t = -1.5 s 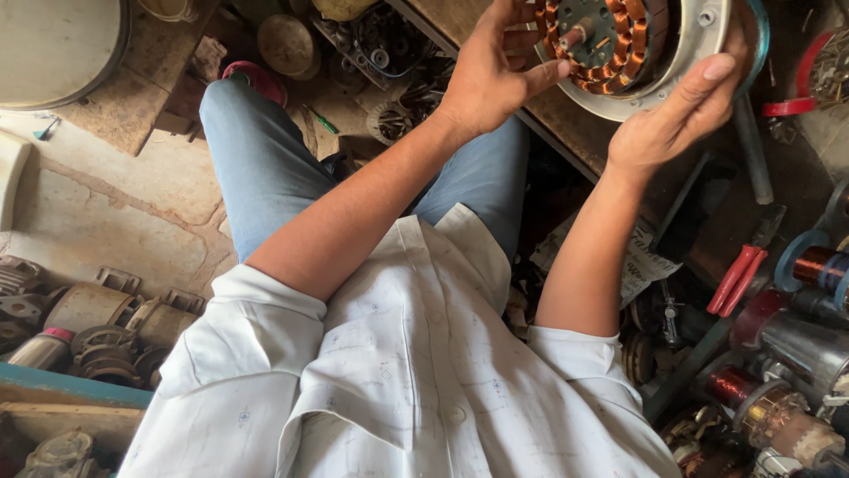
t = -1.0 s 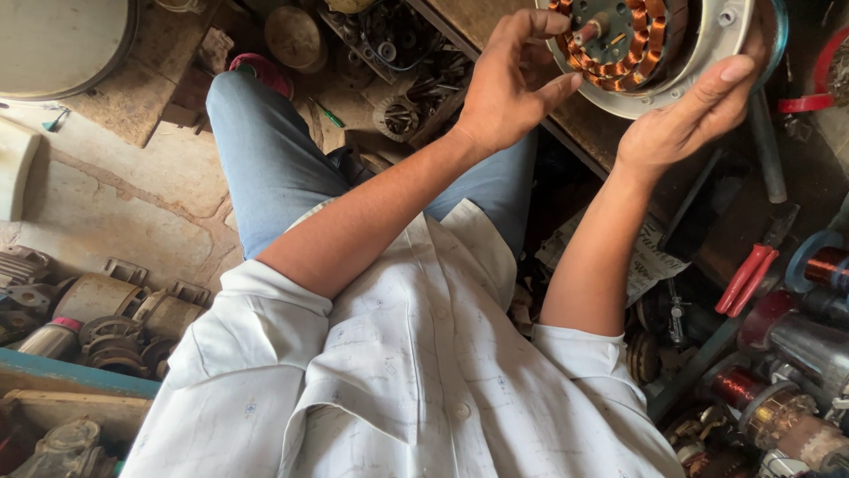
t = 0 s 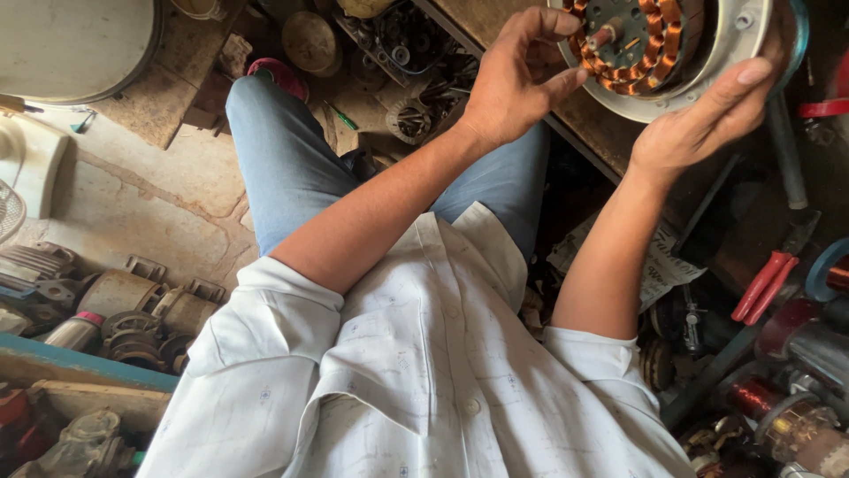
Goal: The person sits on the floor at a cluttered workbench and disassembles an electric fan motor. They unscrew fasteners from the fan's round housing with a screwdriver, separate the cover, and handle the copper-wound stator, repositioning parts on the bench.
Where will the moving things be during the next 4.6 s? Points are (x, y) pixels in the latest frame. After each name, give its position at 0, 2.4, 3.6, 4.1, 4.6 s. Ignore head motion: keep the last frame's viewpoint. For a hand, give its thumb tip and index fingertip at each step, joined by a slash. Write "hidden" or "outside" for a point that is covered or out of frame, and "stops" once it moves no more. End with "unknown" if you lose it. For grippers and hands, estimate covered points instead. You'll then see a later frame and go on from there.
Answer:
fan motor with copper-wound stator in round white housing: (653, 37) (630, 13) stops
left hand: (581, 73)/(572, 26) (677, 403)/(735, 335) (235, 279)/(217, 286) outside (277, 276)/(261, 276)
right hand: (752, 81)/(760, 12) (616, 104)/(619, 87) unknown

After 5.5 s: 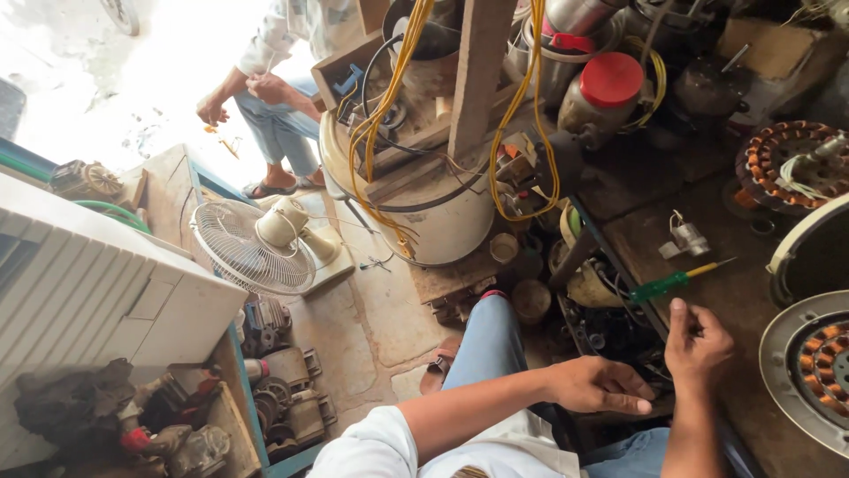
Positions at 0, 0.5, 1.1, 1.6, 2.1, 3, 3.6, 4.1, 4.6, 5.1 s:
left hand: (642, 408)/(647, 396) (614, 382)/(614, 382) (590, 370)/(589, 373) (604, 364)/(607, 370) (591, 364)/(600, 373) (595, 382)/(595, 386) (596, 384)/(596, 386) (606, 399)/(611, 398) (622, 413)/(624, 409) (624, 417)/(625, 413)
right hand: (676, 302)/(682, 312) (668, 300)/(672, 310) (672, 300)/(677, 312) (678, 303)/(683, 312) (673, 299)/(678, 310) (668, 300)/(674, 306) (670, 300)/(676, 306) (710, 326)/(703, 327) (797, 428)/(775, 424) outside/(832, 477)

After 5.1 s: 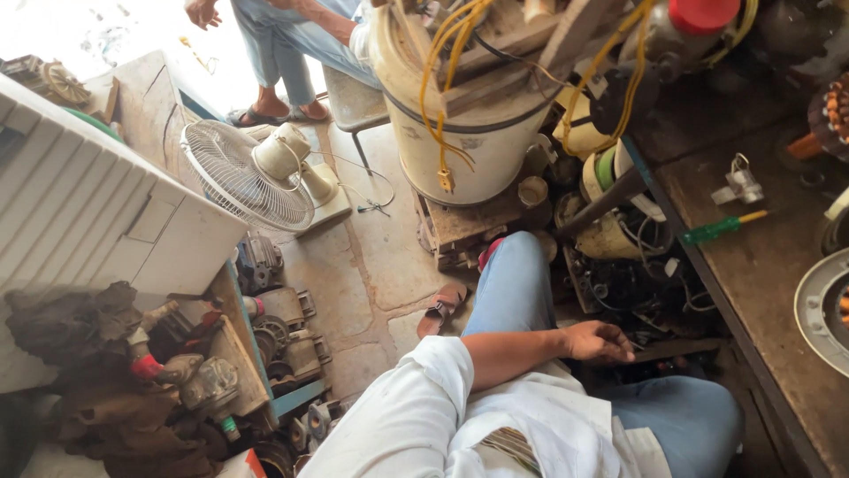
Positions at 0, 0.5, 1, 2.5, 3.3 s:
left hand: (632, 358)/(631, 356) (637, 362)/(634, 361) (629, 366)/(627, 363) (655, 454)/(713, 444) (677, 462)/(720, 439)
right hand: (847, 420)/(821, 410) outside/(844, 424) unknown

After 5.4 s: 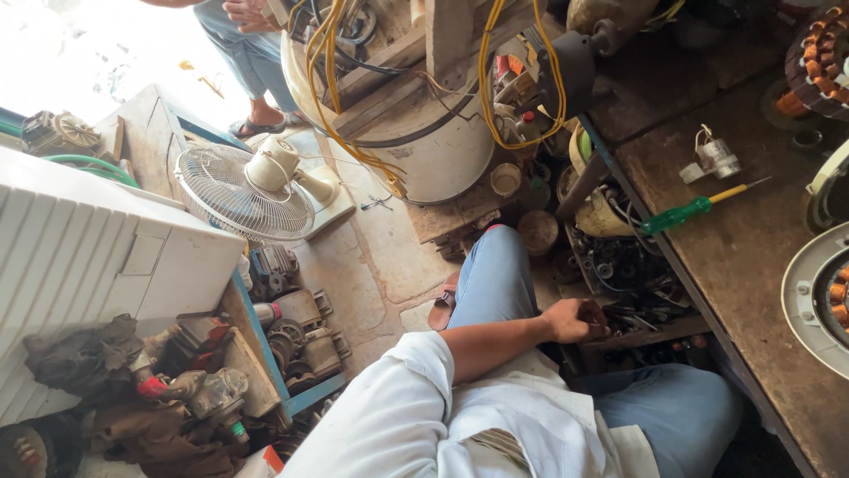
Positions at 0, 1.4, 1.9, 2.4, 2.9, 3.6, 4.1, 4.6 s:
fan motor with copper-wound stator in round white housing: (823, 299) (823, 299) (823, 299) (823, 299) (823, 299) (840, 314) outside outside
left hand: (606, 333)/(601, 324) (606, 334)/(602, 326) (600, 334)/(602, 327) (586, 330)/(598, 323) (582, 324)/(585, 316) (586, 321)/(582, 313) (751, 355)/(732, 305) (803, 375)/(791, 282)

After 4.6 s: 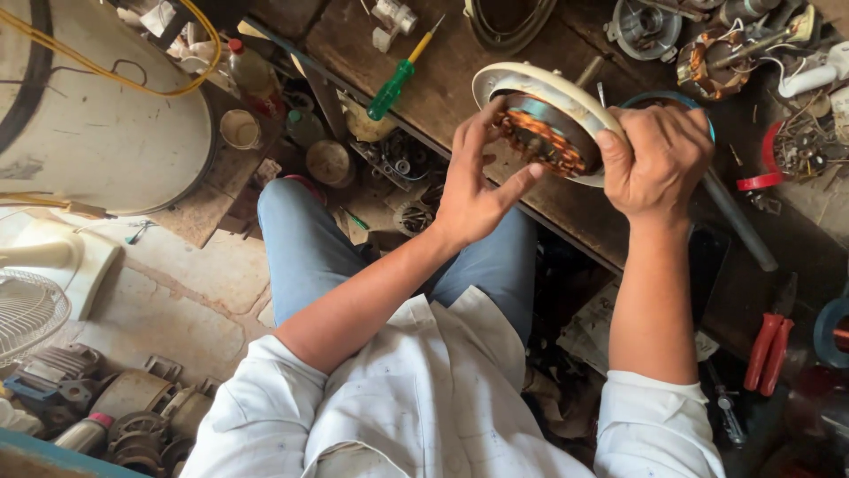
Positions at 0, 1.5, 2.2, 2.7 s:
fan motor with copper-wound stator in round white housing: (550, 125) (560, 125) (561, 124) (568, 125)
right hand: (605, 130)/(614, 125) (636, 130)/(635, 127) (637, 130)/(638, 129) (643, 121)/(645, 123)

